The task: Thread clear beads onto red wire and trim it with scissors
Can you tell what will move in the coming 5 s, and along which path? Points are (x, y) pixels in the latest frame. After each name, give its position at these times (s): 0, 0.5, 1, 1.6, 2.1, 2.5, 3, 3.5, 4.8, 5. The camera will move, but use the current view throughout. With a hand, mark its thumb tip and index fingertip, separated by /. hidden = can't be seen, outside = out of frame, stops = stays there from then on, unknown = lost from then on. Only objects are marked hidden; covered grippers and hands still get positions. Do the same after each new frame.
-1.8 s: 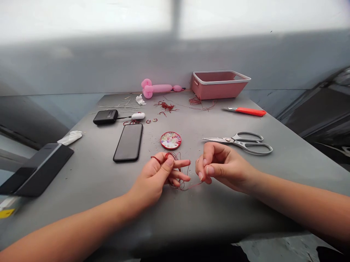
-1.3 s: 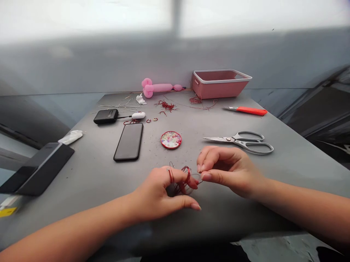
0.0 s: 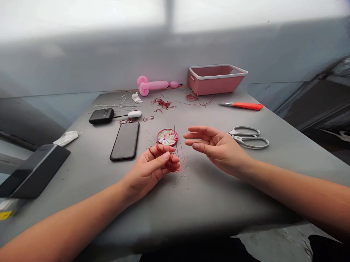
red wire: (171, 153) (169, 150) (177, 155) (179, 161) (164, 150) (160, 134) (154, 139) (131, 128) (119, 120) (123, 119)
left hand: (172, 154)/(171, 152) (171, 153)/(170, 148) (181, 161)/(177, 156) (186, 169)/(181, 170) (159, 141)/(158, 137) (142, 130)/(144, 125) (159, 135)/(160, 134) (127, 116)/(134, 122) (113, 106)/(120, 109) (118, 109)/(124, 110)
right hand: (192, 147)/(189, 130) (196, 138)/(193, 131) (187, 168)/(180, 172) (217, 133)/(209, 120) (194, 156)/(181, 146) (216, 121)/(216, 125) (224, 106)/(243, 113) (233, 99)/(246, 104) unknown

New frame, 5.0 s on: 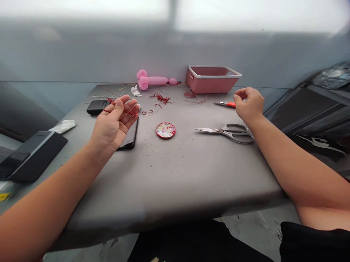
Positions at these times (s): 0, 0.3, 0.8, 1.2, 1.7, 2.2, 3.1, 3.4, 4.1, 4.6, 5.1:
red wire: (125, 109) (131, 113) (159, 129) (158, 130) (153, 126) (152, 126) (164, 133) (165, 133) (166, 138) (165, 143) (163, 143)
silver scissors: (227, 132) (227, 132) (227, 132) (227, 132) (221, 133) (217, 134) (201, 140) (201, 141) (203, 143) (198, 145) (199, 146)
left hand: (122, 98)/(128, 99) (125, 100)/(134, 102) (163, 133)/(163, 120) (164, 133)/(163, 114) (160, 126)/(159, 115) (160, 126)/(156, 114) (172, 146)/(170, 121) (172, 145)/(172, 121) (175, 153)/(179, 125) (175, 154)/(182, 131) (175, 157)/(180, 124)
right hand: (230, 94)/(228, 93) (225, 100)/(221, 100) (180, 144)/(173, 141) (184, 142)/(181, 147) unknown

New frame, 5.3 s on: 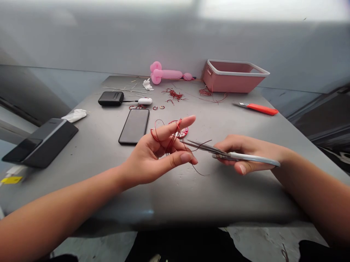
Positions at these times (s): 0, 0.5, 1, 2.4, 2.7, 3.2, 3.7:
red wire: (175, 138) (180, 143) (181, 138) (168, 133) (169, 134) (252, 89) (262, 89)
silver scissors: (225, 154) (219, 152) (213, 149) (208, 120) stops
left hand: (192, 156)/(200, 119) (194, 161)/(203, 135) (192, 158)/(193, 143) (185, 143)/(179, 120) (188, 142)/(184, 134) (188, 116)/(183, 117) unknown
right hand: (236, 176)/(235, 166) (239, 173)/(232, 170) (229, 140)/(227, 181) (215, 124)/(215, 122) (205, 152)/(200, 146) (265, 111)/(264, 126) (272, 98)/(275, 115)

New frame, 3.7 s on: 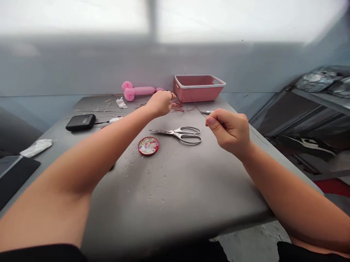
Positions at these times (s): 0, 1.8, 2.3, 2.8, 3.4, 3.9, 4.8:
red wire: (200, 111) (111, 214) (111, 212) (116, 209) (129, 198) (128, 200) (127, 201)

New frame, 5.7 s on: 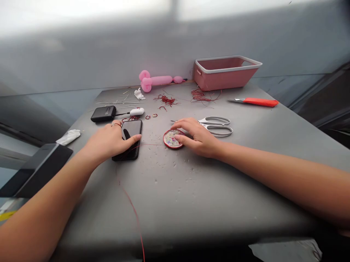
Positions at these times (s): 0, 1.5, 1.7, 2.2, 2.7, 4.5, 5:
red wire: hidden (116, 183) (116, 183) (116, 183) (116, 183) (116, 183) (130, 211)
black smartphone: hidden (121, 107) (131, 115) (127, 117) hidden (136, 127) (129, 122)
right hand: (175, 139)/(171, 132) (173, 153)/(174, 157) (173, 153)/(175, 158) (173, 153)/(176, 158) (172, 152)/(175, 157) (173, 153)/(175, 157) (173, 151)/(172, 153)

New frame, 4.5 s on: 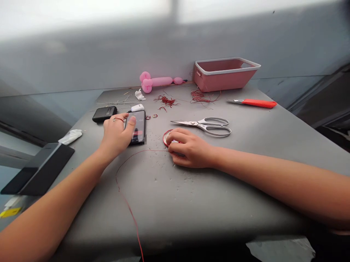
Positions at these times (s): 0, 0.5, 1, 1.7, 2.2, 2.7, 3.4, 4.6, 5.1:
red wire: (117, 182) (130, 208) (111, 197) (133, 187) (156, 173) (159, 148) (175, 138) (177, 145) (190, 137)
black smartphone: (136, 127) (130, 123) (130, 123) (130, 123) (130, 123) (130, 123) (130, 123) (130, 123) (135, 130)
left hand: (135, 116)/(133, 122) (165, 149)/(168, 152) (164, 148)/(170, 150) (155, 135)/(153, 135) (141, 126)/(139, 129) (145, 131)/(144, 133) (160, 136)/(155, 141) (179, 148)/(175, 145) (146, 124)/(132, 111)
right hand: (172, 153)/(174, 157) (172, 150)/(171, 153) (175, 149)/(172, 134) (172, 163)/(166, 150) (189, 224)/(187, 224) (247, 100)/(243, 107) (254, 73)/(253, 72) (187, 148)/(187, 150) (194, 144)/(198, 149)

